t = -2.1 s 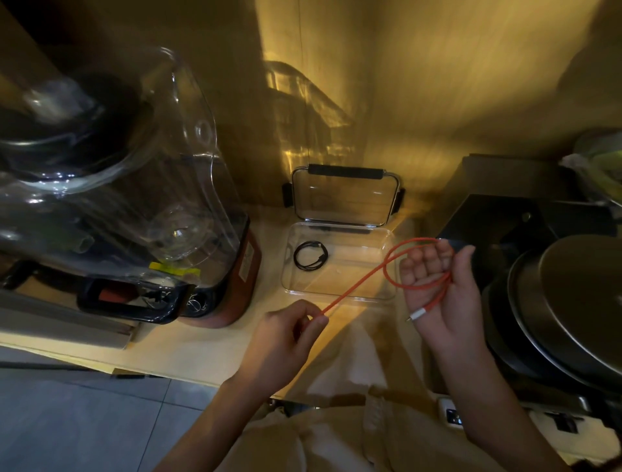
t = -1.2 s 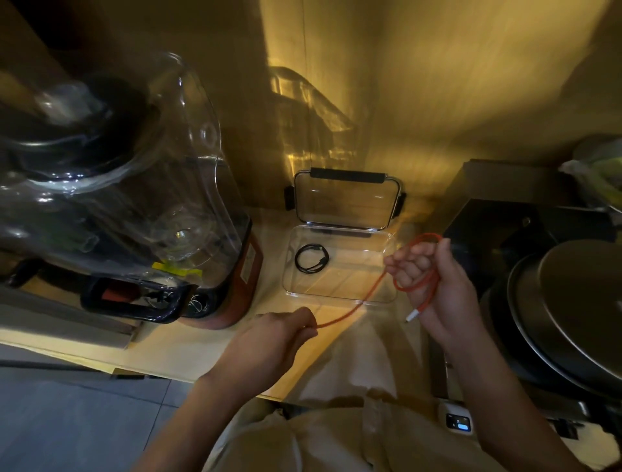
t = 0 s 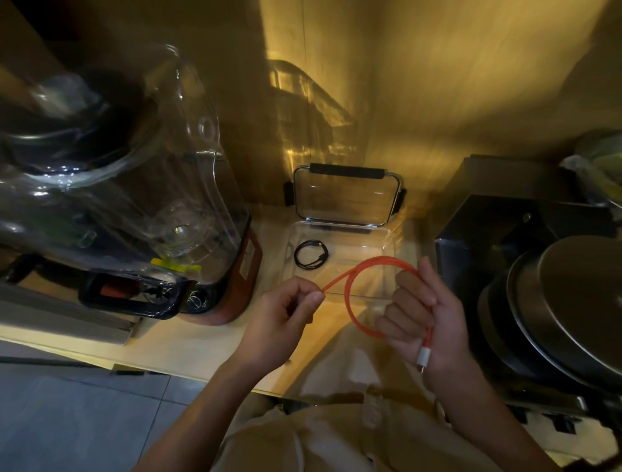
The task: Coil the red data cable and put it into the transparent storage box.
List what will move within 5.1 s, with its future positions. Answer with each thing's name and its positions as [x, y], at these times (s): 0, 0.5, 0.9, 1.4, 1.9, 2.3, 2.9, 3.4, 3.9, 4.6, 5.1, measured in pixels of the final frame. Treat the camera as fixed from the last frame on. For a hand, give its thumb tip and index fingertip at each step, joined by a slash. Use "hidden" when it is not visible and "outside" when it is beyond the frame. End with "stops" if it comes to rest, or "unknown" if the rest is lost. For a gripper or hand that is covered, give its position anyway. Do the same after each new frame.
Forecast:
red data cable: [383, 295] [420, 267] [435, 261] [385, 284] [360, 314] [362, 328] [365, 326] [365, 314] [365, 281] [348, 259] [349, 268]
left hand: [321, 294]/[321, 302] [324, 319]/[336, 314] [336, 326]/[342, 327] [401, 345]/[394, 336] [384, 281]/[363, 282] [348, 276]/[357, 268] [344, 282]/[350, 295] [334, 282]/[347, 295] [337, 272]/[348, 266] [331, 253]/[337, 251] [334, 267]/[338, 264]
right hand: [404, 259]/[413, 299] [466, 244]/[455, 268] [478, 241]/[443, 252] [402, 255]/[372, 278] [373, 280]/[361, 337] [371, 281]/[373, 332] [376, 278]/[372, 322] [389, 268]/[367, 277] [390, 258]/[376, 251] [375, 248]/[363, 244] [366, 259]/[358, 258]

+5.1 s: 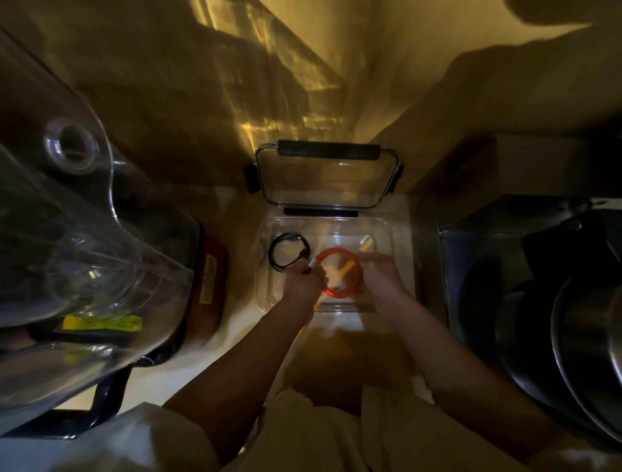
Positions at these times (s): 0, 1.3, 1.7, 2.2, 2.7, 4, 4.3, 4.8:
left hand: [320, 272]/[325, 271] [322, 270]/[328, 271] [327, 270]/[335, 270] [333, 268]/[342, 267] [338, 264]/[339, 270] [325, 277]/[327, 276] [326, 276]/[335, 273] [326, 275]/[333, 279]
right hand: [358, 259]/[348, 257] [351, 270]/[357, 251] [347, 267]/[355, 242] [338, 265]/[342, 238] [345, 275]/[346, 244] [354, 267]/[352, 258] [351, 272]/[360, 266] [347, 289]/[371, 253]

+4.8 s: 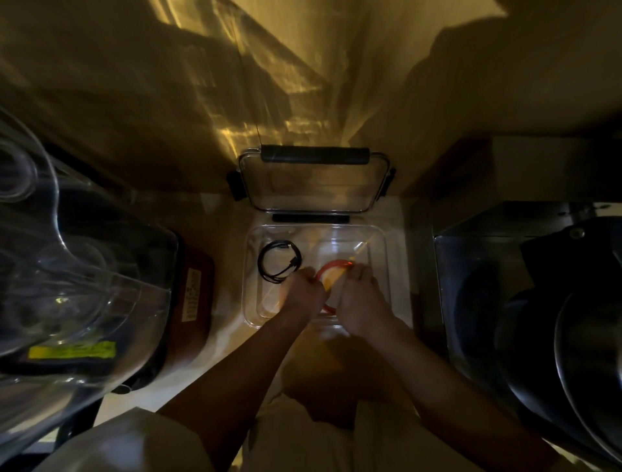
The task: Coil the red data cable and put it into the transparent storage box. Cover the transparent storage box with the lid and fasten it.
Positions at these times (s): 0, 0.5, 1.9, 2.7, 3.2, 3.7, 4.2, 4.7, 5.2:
clear lid with black latches: [313, 182] [313, 182] [314, 183] [313, 188] [324, 198] [332, 234] [338, 257] [335, 269] [334, 279]
left hand: [317, 286]/[325, 289] [318, 288]/[324, 285] [256, 201]/[232, 182] [234, 190]/[235, 177] [216, 183]/[235, 186] [200, 197]/[218, 202] [237, 235]/[215, 206] [238, 262]/[259, 246] [243, 282]/[258, 253]
right hand: [339, 300]/[364, 261] [336, 316]/[348, 296] [366, 208]/[378, 182] [372, 194]/[379, 191] [421, 188]/[409, 186] [448, 221]/[448, 221] [436, 260]/[447, 241] [431, 273]/[420, 248] [432, 283]/[433, 247]

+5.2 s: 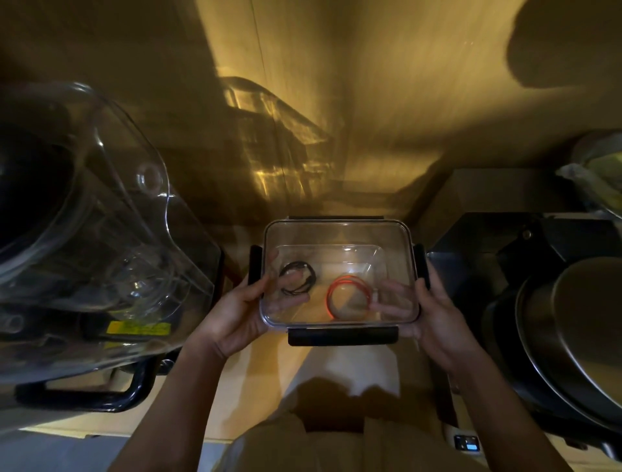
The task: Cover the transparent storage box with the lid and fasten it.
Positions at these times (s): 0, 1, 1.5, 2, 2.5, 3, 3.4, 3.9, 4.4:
clear lid with black latches: [339, 275] [325, 284] [328, 271] [328, 281] [327, 284] [328, 285] [328, 287] [332, 297] [334, 299]
transparent storage box: [329, 288] [329, 288] [329, 288] [329, 288] [329, 288] [329, 288] [329, 288] [332, 300] [334, 301]
left hand: [269, 278]/[281, 259] [269, 284]/[264, 272] [277, 266]/[270, 258] [272, 280]/[267, 267] [266, 286]/[265, 275] [267, 288]/[265, 281] [266, 293]/[263, 285] [271, 308]/[267, 306] [275, 302]/[272, 311]
right hand: [418, 279]/[418, 252] [389, 290]/[391, 269] [389, 274]/[388, 259] [389, 284]/[384, 266] [389, 291]/[389, 271] [391, 296]/[385, 288] [392, 299]/[386, 288] [395, 301]/[392, 301] [400, 297]/[400, 311]

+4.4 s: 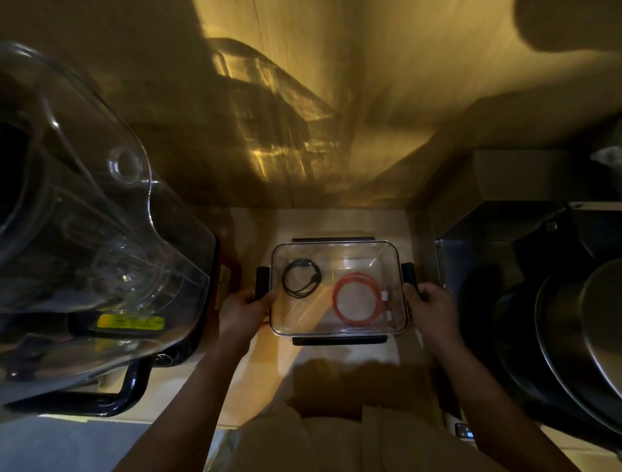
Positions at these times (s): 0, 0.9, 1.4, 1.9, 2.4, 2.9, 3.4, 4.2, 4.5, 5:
left hand: [274, 291]/[272, 300] [269, 286]/[269, 296] [271, 285]/[270, 288] [276, 289]/[265, 276] [272, 288]/[267, 277] [283, 293]/[280, 262] [326, 341]/[317, 278] [325, 330]/[315, 277] [333, 333]/[318, 275] [325, 283]/[315, 224]
right hand: [405, 286]/[405, 301] [407, 280]/[404, 296] [405, 280]/[401, 290] [396, 287]/[395, 276] [398, 294]/[389, 284] [389, 290]/[398, 260] [344, 338]/[368, 274] [346, 333]/[370, 274] [343, 336]/[365, 273] [338, 281]/[356, 224]

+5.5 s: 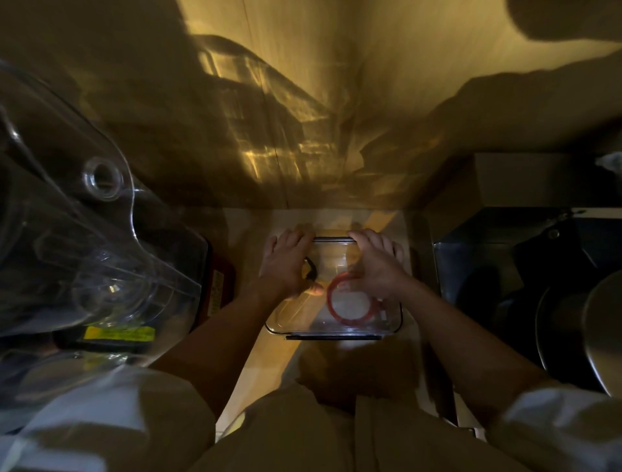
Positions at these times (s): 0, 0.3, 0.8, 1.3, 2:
clear lid with black latches: [333, 287] [333, 287] [334, 287] [333, 297] [331, 274]
transparent storage box: [333, 290] [333, 290] [333, 290] [333, 299] [331, 277]
left hand: [321, 290]/[311, 229] [321, 290]/[312, 230] [314, 284]/[306, 254] [298, 367]/[298, 330] [291, 340]/[293, 295]
right hand: [336, 286]/[349, 231] [337, 286]/[350, 231] [343, 280]/[364, 242] [370, 359]/[379, 317] [370, 329]/[373, 290]

